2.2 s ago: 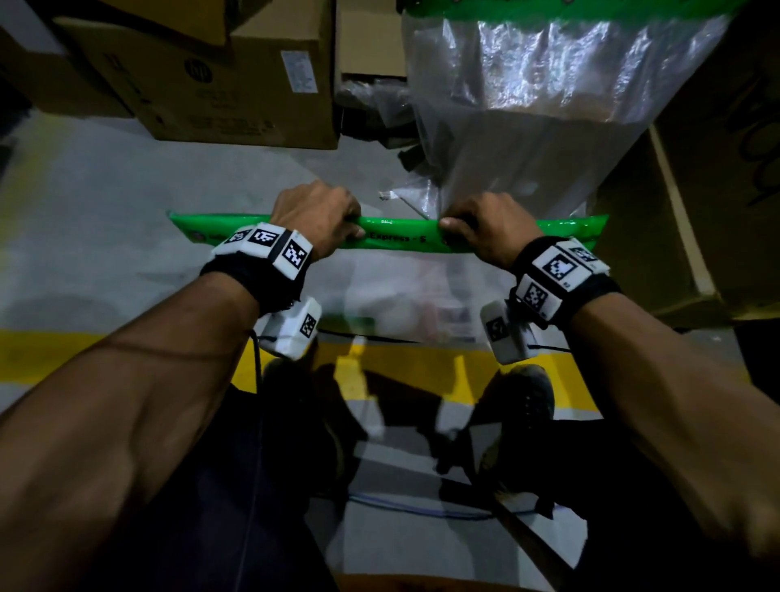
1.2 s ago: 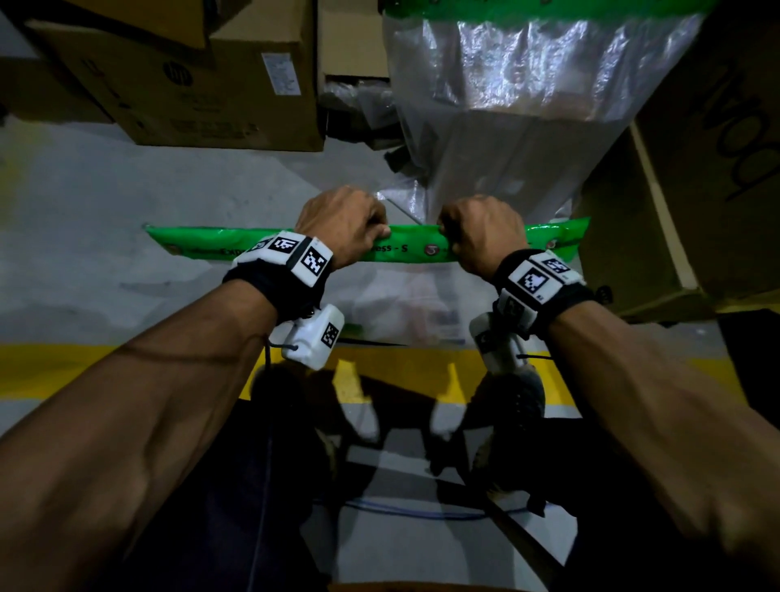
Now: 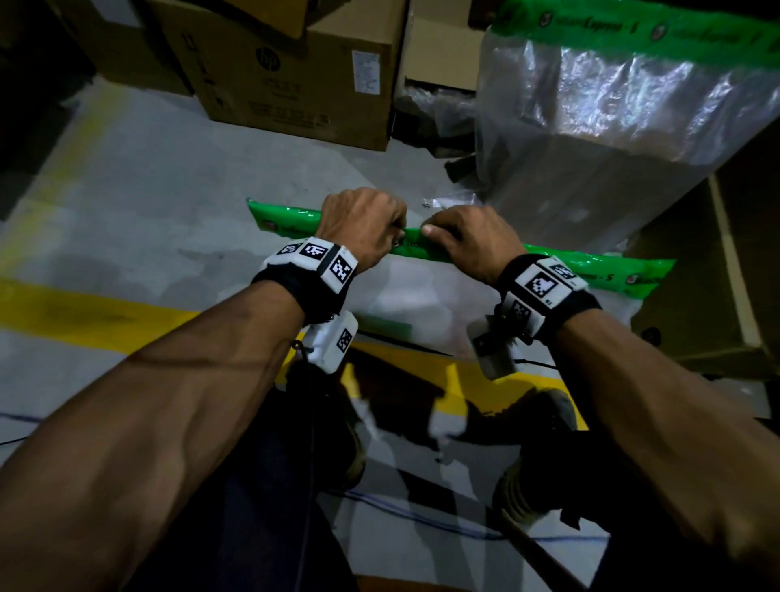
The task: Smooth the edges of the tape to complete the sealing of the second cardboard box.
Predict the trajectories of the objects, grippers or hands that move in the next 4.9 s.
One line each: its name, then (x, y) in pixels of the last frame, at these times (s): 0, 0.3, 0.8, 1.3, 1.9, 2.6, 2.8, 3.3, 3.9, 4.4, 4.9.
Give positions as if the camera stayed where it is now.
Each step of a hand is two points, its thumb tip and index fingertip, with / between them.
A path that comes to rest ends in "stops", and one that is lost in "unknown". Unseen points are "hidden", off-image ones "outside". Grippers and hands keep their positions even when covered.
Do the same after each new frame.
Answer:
translucent plastic sack sealed with green tape: (429, 293) (428, 297) (430, 301) (430, 299) (421, 295) (420, 298) (419, 297) (411, 292) (411, 280) stops
left hand: (403, 229)/(401, 223) (409, 231)/(408, 226) (405, 228)/(399, 229) (349, 225)/(352, 221) (355, 223)/(357, 217) (358, 214)/(361, 215) (347, 210)/(346, 203) (318, 203)/(319, 194) (311, 197)/(297, 192) (317, 192)/(306, 184) (319, 198)/(313, 192)
right hand: (424, 227)/(422, 234) (428, 229)/(431, 235) (428, 232)/(429, 240) (423, 226)/(422, 240) (388, 229)/(395, 228) (374, 218)/(382, 219) (386, 213)/(387, 219) (363, 206)/(366, 211) (365, 180)/(379, 213) (367, 192)/(367, 198) (348, 177)/(352, 187)

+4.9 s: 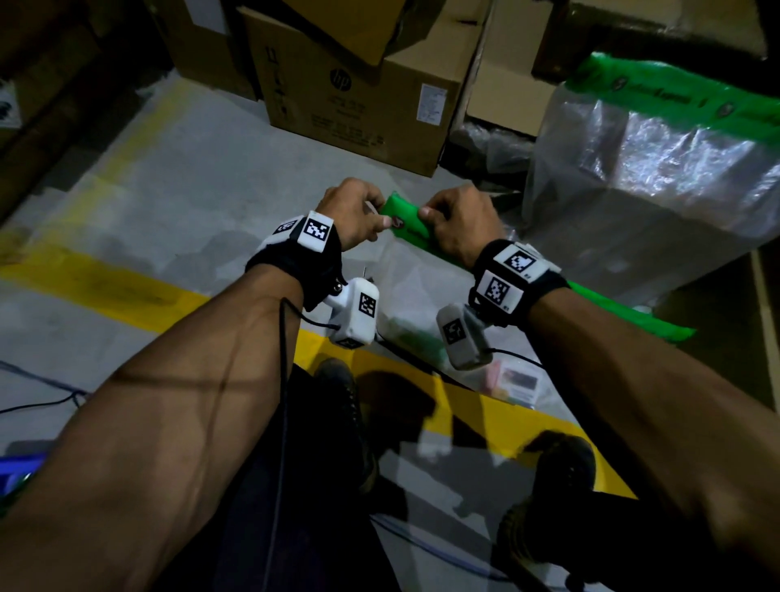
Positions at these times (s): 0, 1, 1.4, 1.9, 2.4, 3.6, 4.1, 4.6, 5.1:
translucent plastic sack sealed with green tape: (466, 308) (469, 308) (467, 305) (468, 305) (470, 310) (477, 323) (477, 319) (500, 328) (510, 340)
left hand: (392, 219)/(386, 213) (388, 224)/(393, 218) (386, 203)/(398, 189) (394, 203)/(403, 198) (397, 201)/(402, 203) (433, 227)/(436, 219) (420, 216)/(412, 217) (476, 242)/(455, 282) (466, 268)/(464, 283)
right hand: (424, 204)/(423, 213) (425, 211)/(424, 220) (426, 208)/(427, 217) (425, 209)/(426, 218) (424, 214)/(425, 224) (527, 284)/(520, 281) (519, 293)/(521, 280) (508, 290)/(515, 275) (574, 340)/(569, 327)

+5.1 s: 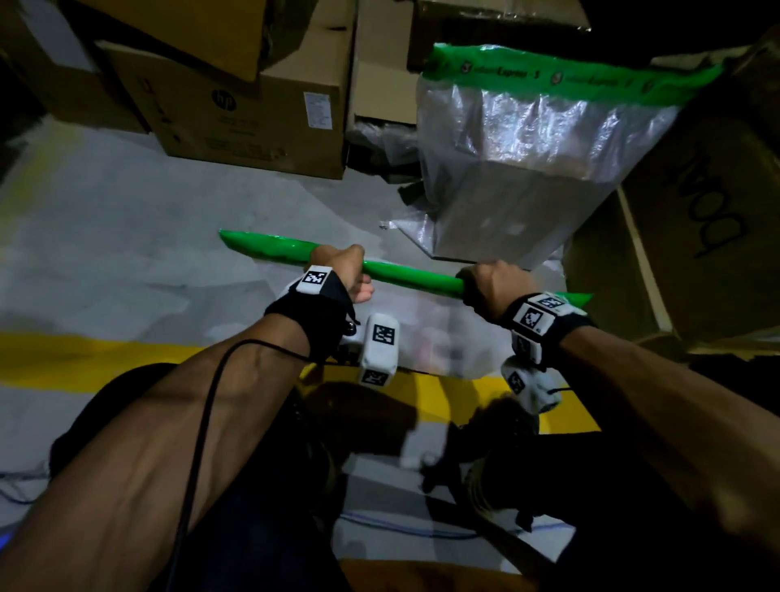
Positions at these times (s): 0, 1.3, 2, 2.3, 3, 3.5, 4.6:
translucent plastic sack sealed with green tape: (414, 312) (399, 347) (437, 355) (465, 339) (474, 285) (417, 334) (415, 317)
left hand: (360, 255)/(363, 270) (379, 281)/(362, 288) (452, 282)/(447, 277) (494, 270)/(475, 254) (362, 257)/(362, 241) (319, 268)/(319, 263) (266, 237)/(261, 236)
right hand: (467, 300)/(463, 289) (502, 305)/(492, 306) (499, 252)/(469, 214) (549, 242)/(532, 230) (556, 234)/(541, 229) (478, 296)/(486, 289) (587, 284)/(590, 284)

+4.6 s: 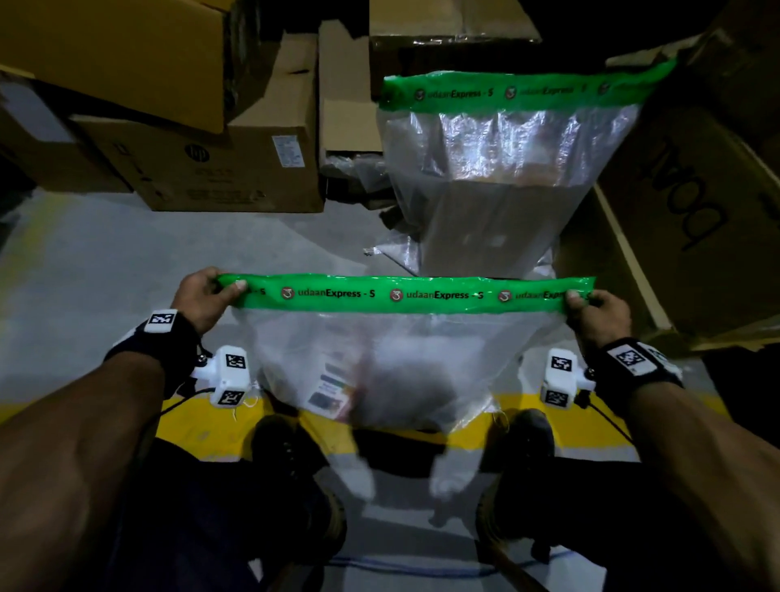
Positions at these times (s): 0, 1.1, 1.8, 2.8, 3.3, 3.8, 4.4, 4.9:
translucent plastic sack sealed with green tape: (396, 348) (393, 319) (405, 321) (373, 312) (379, 317) (379, 318) (329, 316) (330, 324)
left hand: (239, 286)/(234, 285) (241, 281)/(234, 274) (273, 286)/(246, 290) (244, 296)/(244, 287) (249, 288)/(246, 282) (244, 280)/(240, 273) (298, 277)/(305, 262) (290, 277)/(303, 271)
right hand: (569, 293)/(572, 293) (569, 269)/(570, 274) (576, 282)/(586, 287) (278, 291)/(287, 262) (310, 290)/(321, 277) (417, 289)/(436, 287) (327, 270)/(345, 267) (368, 280)/(371, 275)

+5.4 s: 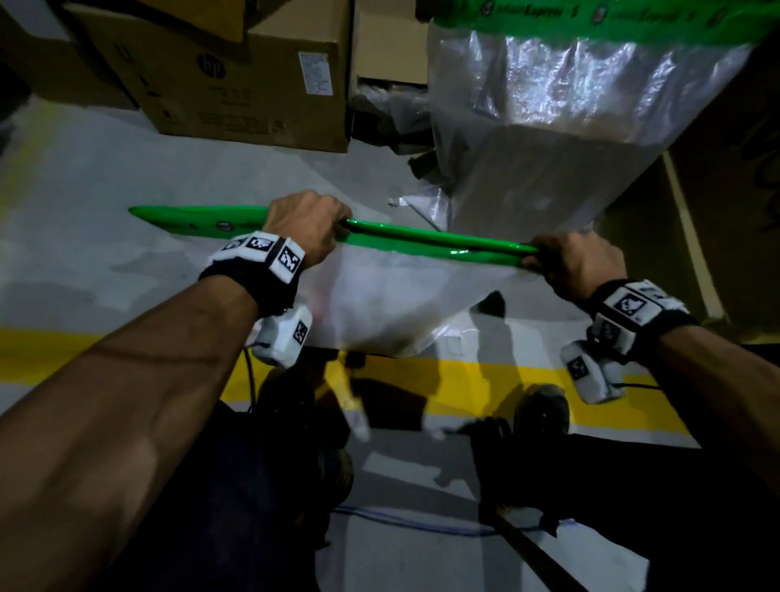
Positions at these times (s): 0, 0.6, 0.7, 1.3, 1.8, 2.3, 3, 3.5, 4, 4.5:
translucent plastic sack sealed with green tape: (363, 281) (364, 283) (365, 285) (332, 286) (332, 282) (360, 290) (446, 277) (556, 277) (557, 236) (567, 196)
left hand: (327, 228)/(342, 221) (323, 224)/(327, 223) (329, 229)/(329, 227) (277, 228)/(275, 220) (184, 227)/(199, 217) (261, 242)/(267, 215) (360, 168)/(363, 163) (493, 169)/(486, 166) (513, 177)/(508, 174) (531, 147)/(523, 149)
right hand: (525, 262)/(530, 259) (532, 247)/(541, 249) (535, 254)/(530, 245) (362, 228)/(375, 229) (383, 229)/(394, 229) (430, 259)/(441, 247) (578, 207)/(572, 195) (710, 200)/(691, 192) (657, 189)/(645, 187) (653, 178)/(650, 165)

